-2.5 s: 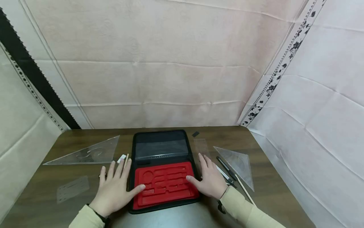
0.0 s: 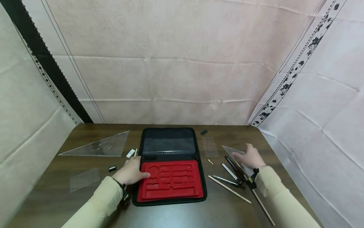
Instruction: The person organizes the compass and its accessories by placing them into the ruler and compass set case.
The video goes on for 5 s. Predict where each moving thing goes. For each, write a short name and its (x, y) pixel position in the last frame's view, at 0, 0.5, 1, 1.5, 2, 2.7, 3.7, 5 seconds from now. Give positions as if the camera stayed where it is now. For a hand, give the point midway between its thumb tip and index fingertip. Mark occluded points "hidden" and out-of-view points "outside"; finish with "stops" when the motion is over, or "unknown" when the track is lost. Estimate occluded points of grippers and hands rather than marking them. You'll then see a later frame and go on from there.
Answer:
black compass set case with red tray: (169, 163) (169, 164) (170, 164) (170, 163) (170, 164) (170, 163) (170, 164) (169, 171)
clear 45-degree set square: (245, 163) (246, 162) (246, 162) (249, 159) (246, 139) (188, 112) (181, 115) (175, 131)
left hand: (143, 167) (145, 159) (146, 163) (145, 163) (145, 161) (144, 161) (143, 160) (143, 166)
right hand: (238, 150) (254, 159) (252, 160) (255, 160) (256, 138) (199, 113) (190, 115) (182, 124)

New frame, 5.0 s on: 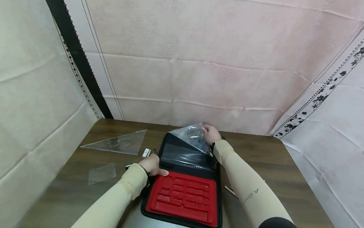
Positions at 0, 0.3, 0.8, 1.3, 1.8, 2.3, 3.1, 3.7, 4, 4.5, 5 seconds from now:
clear 45-degree set square: (193, 136) (202, 130) (198, 135) (196, 138) (191, 144) (187, 148) (189, 150) (188, 154) stops
right hand: (201, 128) (210, 128) (205, 130) (203, 134) (199, 137) (196, 142) (194, 138) (192, 142) stops

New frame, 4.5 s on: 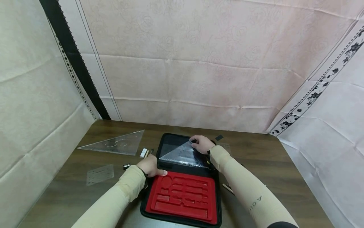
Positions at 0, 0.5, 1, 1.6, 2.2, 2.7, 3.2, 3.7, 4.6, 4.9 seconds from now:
long clear 30-60 set square: (121, 144) (121, 144) (121, 144) (121, 144) (121, 144) (123, 144) (121, 144) (120, 143) (123, 137) (140, 126)
left hand: (159, 170) (159, 169) (160, 173) (158, 170) (145, 160) (113, 145) (111, 146) (110, 147) (115, 135) (133, 122)
right hand: (189, 143) (189, 143) (205, 149) (210, 153) stops

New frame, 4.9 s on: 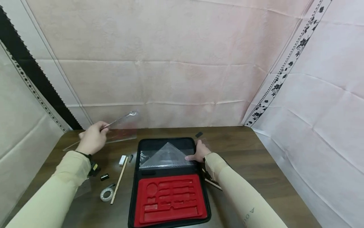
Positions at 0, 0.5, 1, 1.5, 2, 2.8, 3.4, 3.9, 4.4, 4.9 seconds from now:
long clear 30-60 set square: (114, 132) (151, 123) (161, 122) (171, 135) (170, 132) (169, 131) (170, 132) (170, 137) (168, 137) (167, 127)
left hand: (107, 128) (141, 124) (155, 123) (162, 131) (160, 129) (160, 128) (161, 131) (160, 133) (158, 133) (155, 126)

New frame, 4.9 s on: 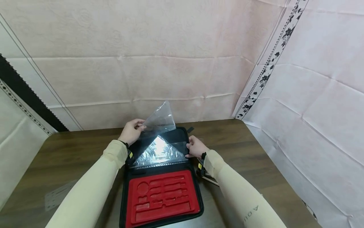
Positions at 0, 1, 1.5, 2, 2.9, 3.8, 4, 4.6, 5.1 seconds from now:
long clear 30-60 set square: (156, 124) (158, 127) (150, 123) (150, 115) (154, 119) (154, 124) (156, 126) (160, 131) (163, 138)
left hand: (144, 124) (146, 126) (139, 125) (141, 118) (146, 122) (144, 128) (146, 129) (150, 132) (150, 137)

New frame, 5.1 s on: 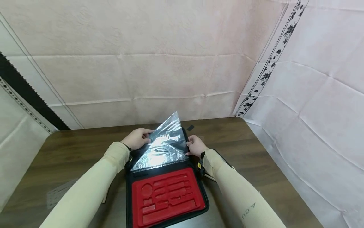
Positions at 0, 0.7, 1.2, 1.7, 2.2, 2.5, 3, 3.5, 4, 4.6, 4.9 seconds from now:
long clear 30-60 set square: (163, 136) (163, 135) (158, 126) (158, 128) (167, 124) (166, 131) (189, 124) (202, 125) (189, 132) (167, 135) (170, 138)
left hand: (151, 136) (151, 136) (147, 130) (147, 131) (152, 128) (150, 135) (137, 152) (135, 157) stops
right hand: (186, 142) (186, 143) (187, 143) (186, 144) (185, 121) (181, 126) (202, 122) (215, 126) (203, 130) (183, 132) (185, 138)

